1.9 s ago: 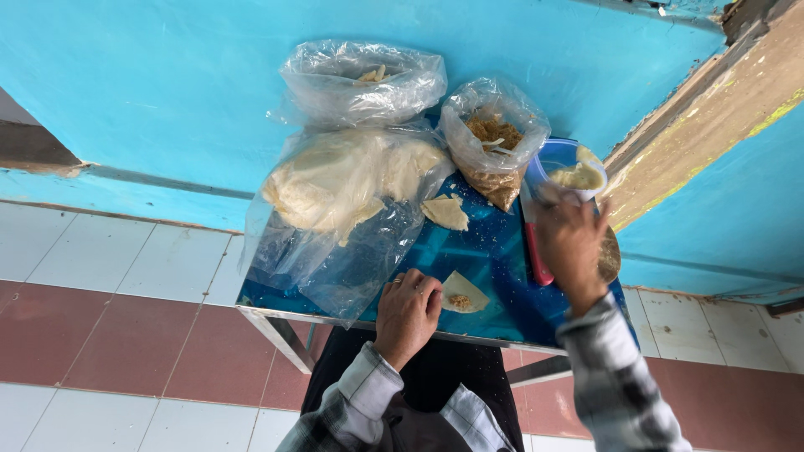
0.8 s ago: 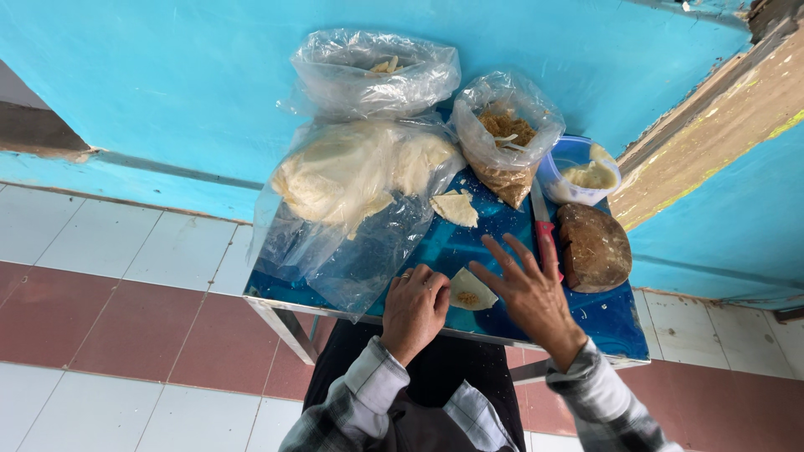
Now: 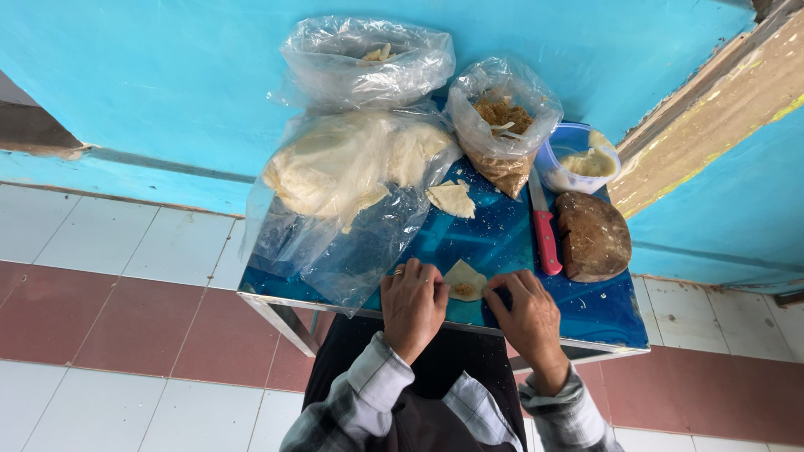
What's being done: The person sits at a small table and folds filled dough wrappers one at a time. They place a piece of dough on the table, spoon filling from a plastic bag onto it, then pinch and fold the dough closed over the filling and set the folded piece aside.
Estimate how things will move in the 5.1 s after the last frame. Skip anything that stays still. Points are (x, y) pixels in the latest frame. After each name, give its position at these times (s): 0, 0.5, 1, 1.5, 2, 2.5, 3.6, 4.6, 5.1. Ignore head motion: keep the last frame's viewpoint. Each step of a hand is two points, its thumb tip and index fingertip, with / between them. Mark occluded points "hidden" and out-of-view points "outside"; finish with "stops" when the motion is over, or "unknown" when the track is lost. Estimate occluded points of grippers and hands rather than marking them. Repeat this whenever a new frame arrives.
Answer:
dough wrapper with filling: (464, 282) (466, 284) (464, 282) (462, 276) (458, 275) (458, 271) (463, 267) (460, 256) hidden
left hand: (445, 286)/(436, 284) (452, 289)/(446, 273) (457, 291)/(454, 266) (447, 288)/(455, 282) (451, 275)/(449, 267) (453, 287)/(452, 278) (459, 266)/(457, 266) (455, 248)/(460, 239) (438, 239)/(449, 232)
right hand: (487, 293)/(495, 283) (486, 290)/(497, 278) (475, 288)/(486, 270) (464, 303)/(471, 281) (461, 280)/(466, 266) (462, 278)/(463, 271) (469, 280)/(474, 274) (465, 276)/(468, 251) (475, 186)/(476, 174)

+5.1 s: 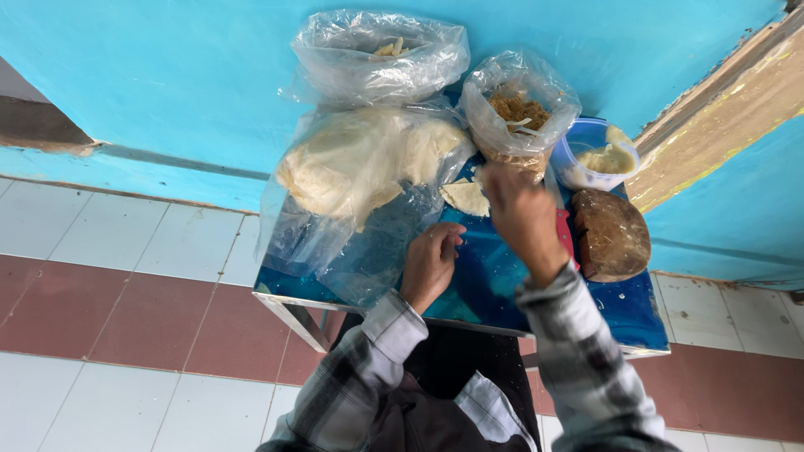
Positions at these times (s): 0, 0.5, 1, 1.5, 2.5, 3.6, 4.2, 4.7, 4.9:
thin pale dough wrapper: hidden hidden hidden hidden (508, 185) (497, 276) (482, 283) (495, 284) (495, 288)
left hand: (451, 237)/(462, 230) (452, 240)/(464, 236) (444, 234)/(457, 232) (451, 220)/(457, 190) (449, 216)/(452, 197) (498, 275)/(489, 227) (486, 288)/(488, 252) (490, 298)/(487, 281) (488, 296)/(487, 290)
right hand: (489, 183)/(490, 171) (480, 85)/(473, 72) (472, 197)/(475, 190) (472, 190)/(473, 183) (523, 187)/(519, 174) (524, 280)/(518, 270) (502, 292)/(519, 272) (495, 310)/(496, 298) (499, 307)/(496, 299)

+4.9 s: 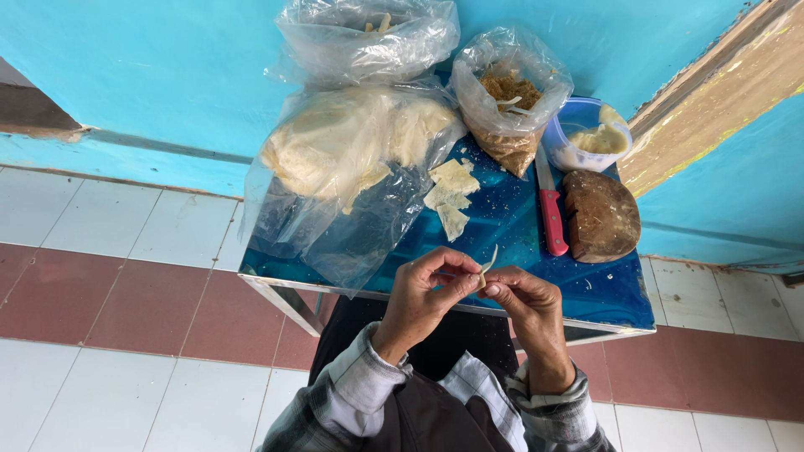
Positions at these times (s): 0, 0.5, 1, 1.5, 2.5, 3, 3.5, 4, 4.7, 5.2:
small pile of dough wrappers: (451, 195) (451, 195) (449, 188) (443, 191) (456, 176) stops
thin pale dough wrapper: (485, 270) (436, 286) (441, 279) (437, 277) (447, 272) (461, 273) (486, 269) (474, 300) stops
left hand: (477, 277)/(476, 271) (436, 277)/(435, 273) (429, 266)/(430, 262) (427, 259)/(431, 256) (432, 263)/(437, 247) (450, 263)/(458, 237) (458, 275)/(460, 265) (471, 285)/(473, 279) (474, 286)/(470, 280) (464, 288)/(464, 283)
right hand: (489, 289)/(486, 281) (484, 248)/(484, 242) (467, 182)/(470, 169) (449, 205)/(446, 191) (474, 170)/(464, 143) (482, 268)/(476, 241) (512, 277)/(508, 267) (501, 305)/(490, 295) (485, 294)/(487, 288) (498, 297)/(478, 277)

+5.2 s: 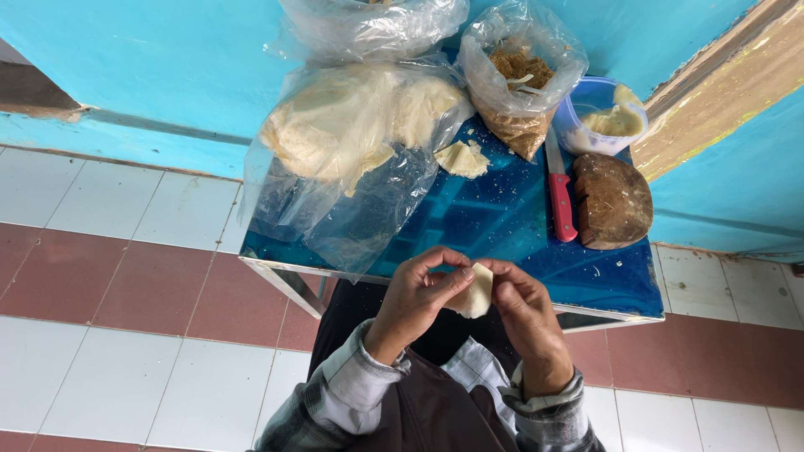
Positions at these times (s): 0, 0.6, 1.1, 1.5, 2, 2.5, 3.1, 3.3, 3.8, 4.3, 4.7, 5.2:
thin pale dough wrapper: (475, 291) (487, 274) (471, 276) (470, 280) (466, 277) (468, 300) (470, 300) (473, 309) (468, 293) (481, 289) (477, 274) (472, 281)
left hand: (469, 274)/(469, 269) (465, 287)/(466, 281) (466, 290)/(471, 280) (466, 288)/(467, 283) (470, 293)/(470, 284) (464, 287)/(468, 281) (464, 281)/(462, 256) (468, 285)/(471, 262) (463, 284)/(472, 265) (461, 293)/(465, 278) (469, 284)/(473, 270) (470, 284)/(471, 277)
right hand: (503, 284)/(484, 263) (501, 284)/(515, 263) (477, 297)/(483, 287) (477, 302)/(481, 288) (483, 293)/(487, 284) (487, 290)/(481, 282) (487, 288)/(487, 270) (493, 287)/(492, 271) (497, 283)/(485, 274) (506, 269)/(503, 260) (487, 289)/(488, 278) (483, 290)/(483, 280)

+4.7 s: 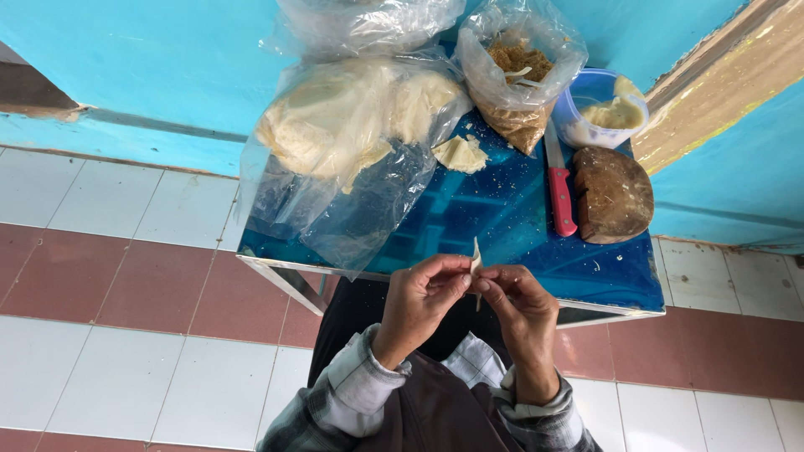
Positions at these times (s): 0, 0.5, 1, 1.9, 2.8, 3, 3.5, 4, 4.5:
thin pale dough wrapper: (476, 270) (472, 277) (476, 280) (474, 299) (471, 275) (462, 269) (467, 304) (466, 307) (470, 292)
left hand: (468, 280)/(472, 266) (470, 280)/(470, 273) (469, 283)/(472, 277) (476, 278)/(473, 271) (455, 265)/(460, 254) (445, 256)/(449, 246) (472, 289)/(472, 275) (472, 294)/(472, 293) (469, 286)/(472, 281)
right hand: (487, 285)/(488, 274) (483, 286)/(483, 276) (485, 289)/(485, 283) (484, 292)/(486, 279) (479, 301)/(496, 279) (460, 313)/(483, 281) (489, 299)/(482, 292) (487, 291)/(499, 274) (485, 280)/(493, 272)

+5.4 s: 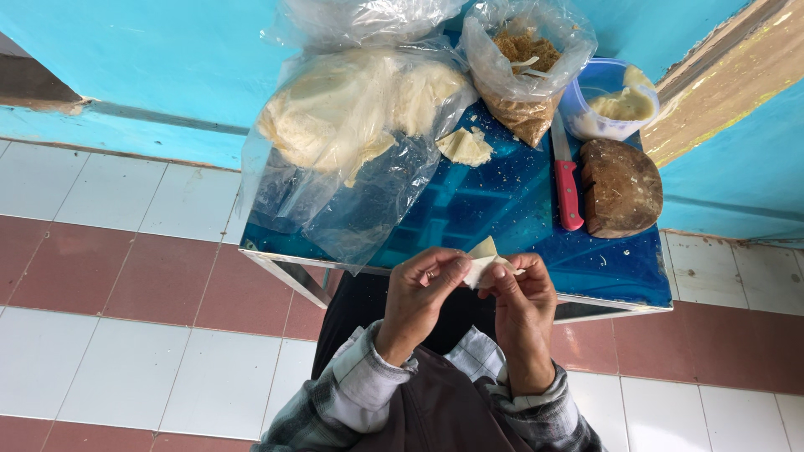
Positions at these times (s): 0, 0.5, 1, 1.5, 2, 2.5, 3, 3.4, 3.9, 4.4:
thin pale dough wrapper: (487, 267) (505, 257) (515, 229) (479, 239) (498, 247) (515, 239) (550, 251) (498, 244) (478, 262) (461, 251)
thin pale dough wrapper: (476, 269) (447, 250) (433, 239) (428, 243) (459, 248) (464, 231) (474, 230) stops
left hand: (463, 264)/(472, 260) (414, 234)/(424, 236) (412, 223)/(420, 227) (407, 226)/(416, 229) (442, 230)/(449, 233) (454, 228)/(450, 219) (473, 247)/(475, 228) (492, 242)/(496, 231) (483, 245)/(479, 246) (456, 236)/(454, 228)
right hand: (500, 268)/(507, 263) (530, 253)/(530, 249) (539, 223)/(521, 213) (484, 237)/(510, 213) (505, 253)/(522, 233) (528, 234)/(533, 229) (573, 243)/(571, 238) (518, 244)/(516, 230) (500, 266)/(496, 242) (473, 247)/(477, 241)

